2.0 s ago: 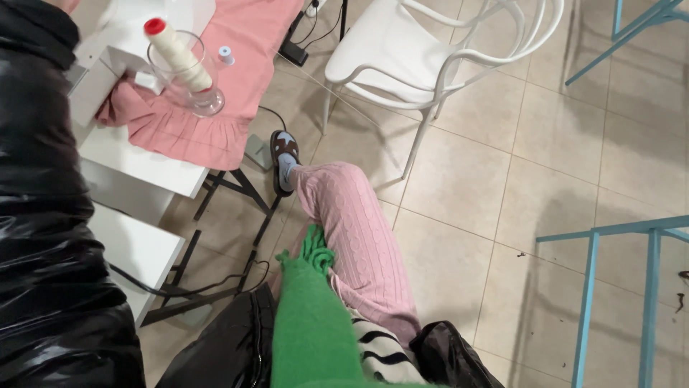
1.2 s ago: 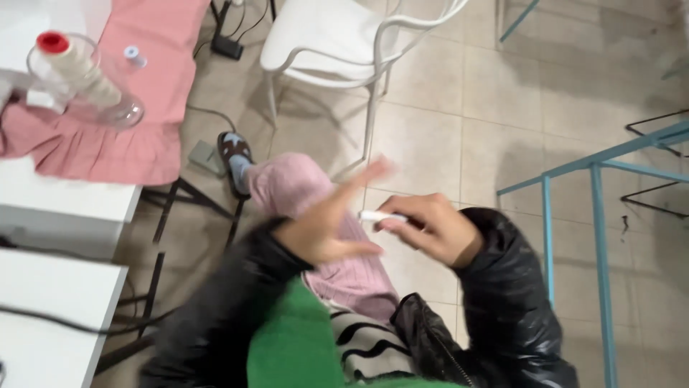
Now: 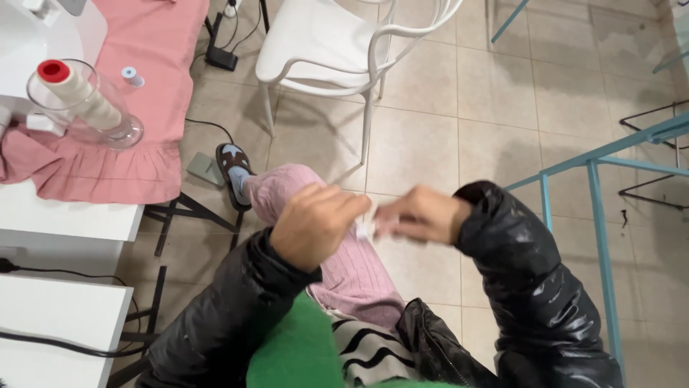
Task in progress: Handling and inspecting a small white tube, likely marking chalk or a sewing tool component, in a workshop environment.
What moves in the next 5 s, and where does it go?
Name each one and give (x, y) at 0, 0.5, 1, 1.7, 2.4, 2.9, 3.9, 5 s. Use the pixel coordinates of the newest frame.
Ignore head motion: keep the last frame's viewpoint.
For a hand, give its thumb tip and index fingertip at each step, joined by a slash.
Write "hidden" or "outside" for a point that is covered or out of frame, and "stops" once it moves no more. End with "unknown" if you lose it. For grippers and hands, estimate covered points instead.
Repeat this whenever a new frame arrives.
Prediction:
small white thread spool: (374, 230) (375, 227) (377, 185) (375, 190) (377, 205) (370, 194) (505, 134) (381, 231)
left hand: (360, 213)/(368, 209) (355, 211)/(359, 207) (353, 213)/(365, 204) (354, 213)/(358, 207) (348, 211)/(354, 205) (338, 206)/(344, 201) (253, 188)/(259, 184) (364, 207)/(370, 203)
right hand: (387, 214)/(380, 219) (385, 211)/(381, 220) (381, 210)/(377, 218) (379, 209)/(377, 218) (378, 204)/(374, 216) (380, 200)/(378, 212) (510, 144)/(489, 157) (394, 210)/(391, 217)

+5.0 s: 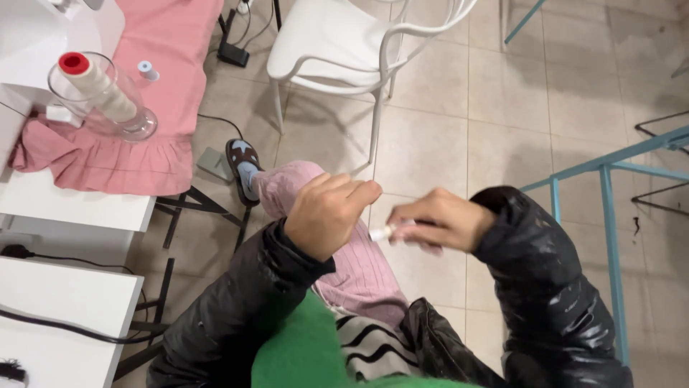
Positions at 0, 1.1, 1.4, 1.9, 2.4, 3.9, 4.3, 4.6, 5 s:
small white thread spool: (388, 232) (366, 226) (374, 201) (340, 142) (341, 8) (579, 159) (385, 224) (396, 240) (379, 265)
left hand: (371, 208)/(378, 204) (366, 221)/(361, 205) (337, 205)/(340, 200) (304, 198)/(310, 185) (210, 88)/(223, 68) unknown
right hand: (402, 211)/(398, 219) (383, 210)/(378, 215) (370, 210)/(359, 211) (343, 181)/(330, 182) (368, 53)/(341, 58) (584, 168)/(569, 168) (393, 232)/(383, 234) (399, 265)/(394, 271) (389, 267)/(384, 271)

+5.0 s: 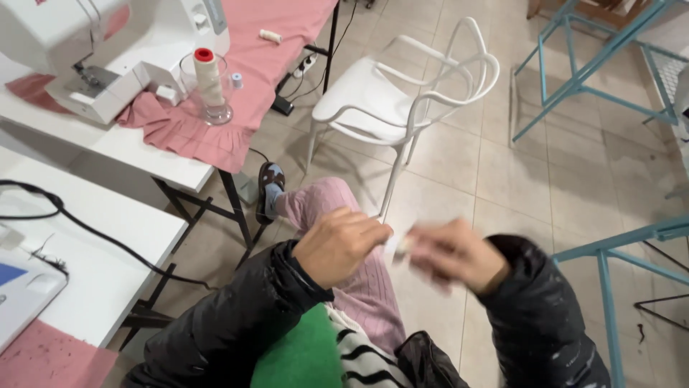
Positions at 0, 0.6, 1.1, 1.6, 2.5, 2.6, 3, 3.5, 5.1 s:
small white thread spool: (403, 245) (384, 267) (380, 255) (380, 211) (371, 212) (369, 260) (369, 255) (368, 256) (328, 174)
left hand: (375, 243)/(383, 237) (362, 244)/(379, 236) (360, 247)/(366, 239) (356, 245)/(367, 238) (350, 248)/(360, 238) (350, 245)/(357, 235) (349, 245)/(360, 236) (345, 240)/(354, 230) (302, 163)/(305, 155)
right hand: (411, 244)/(405, 253) (401, 246)/(398, 255) (394, 246)/(387, 251) (387, 239)/(387, 248) (382, 238)/(379, 246) (381, 239)/(382, 249) (387, 238)/(382, 246) (384, 240)/(376, 246) (335, 153)/(331, 160)

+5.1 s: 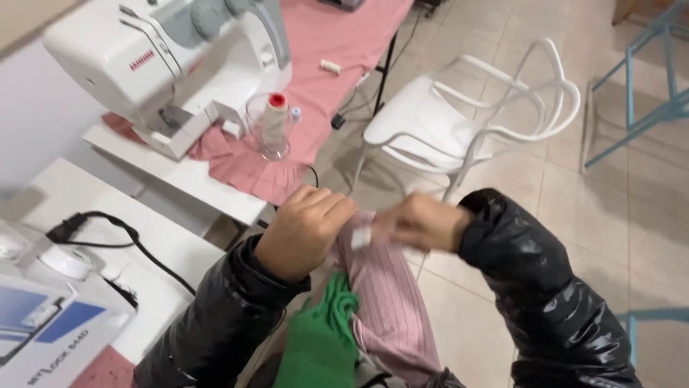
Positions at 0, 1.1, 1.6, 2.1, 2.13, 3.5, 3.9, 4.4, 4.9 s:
small white thread spool: (367, 236) hidden hidden hidden hidden (436, 287) (428, 284) (431, 271) (433, 240)
left hand: (342, 223)/(346, 216) (250, 14)/(250, 24) (94, 57)/(97, 48) (69, 142)/(76, 114) (83, 148)/(90, 116) (416, 261)/(426, 260) (410, 264)/(421, 262) (409, 267)/(416, 262) (406, 271)/(417, 266)

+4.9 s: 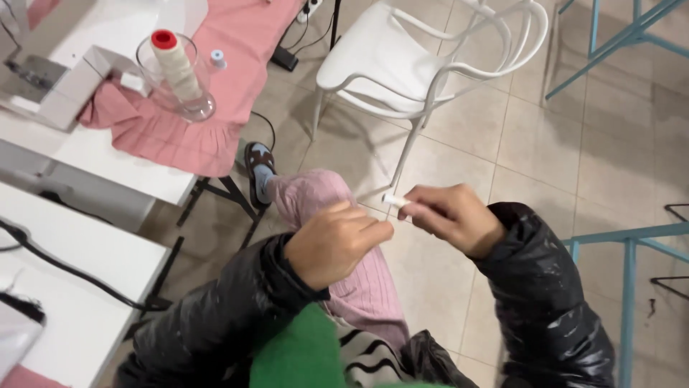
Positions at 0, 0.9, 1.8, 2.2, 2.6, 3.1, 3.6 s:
small white thread spool: (398, 202) (392, 209) (389, 197) (386, 199) (379, 235) (387, 200) (388, 199)
left hand: (370, 241)/(381, 234) (364, 237)/(373, 230) (359, 234)/(367, 227) stops
right hand: (411, 219)/(405, 229) (404, 214)/(399, 219) (396, 223)/(393, 232) (399, 228)/(389, 232) (394, 257)/(386, 265) (398, 226)/(391, 234) (398, 202)/(393, 210)

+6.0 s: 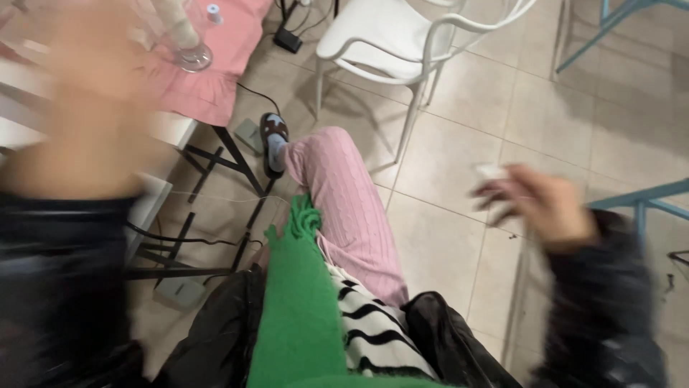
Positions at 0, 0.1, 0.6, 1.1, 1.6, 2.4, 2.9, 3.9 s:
small white thread spool: (492, 172) (428, 195) (484, 168) (433, 187) (432, 191) (419, 219) (432, 191) (413, 229)
left hand: (291, 119)/(278, 6) (374, 203)/(381, 118) (394, 212)/(406, 208) (414, 211)/(421, 190) (402, 208)/(413, 202) (399, 208)/(412, 205) (401, 218)/(409, 211) (394, 215)/(410, 209)
right hand: (521, 182)/(503, 179) (435, 205)/(425, 202) (487, 177)/(471, 171) (439, 199)/(443, 192) (442, 200)/(437, 197) (435, 227)/(426, 237) (446, 201)/(437, 211) (431, 235)/(419, 232)

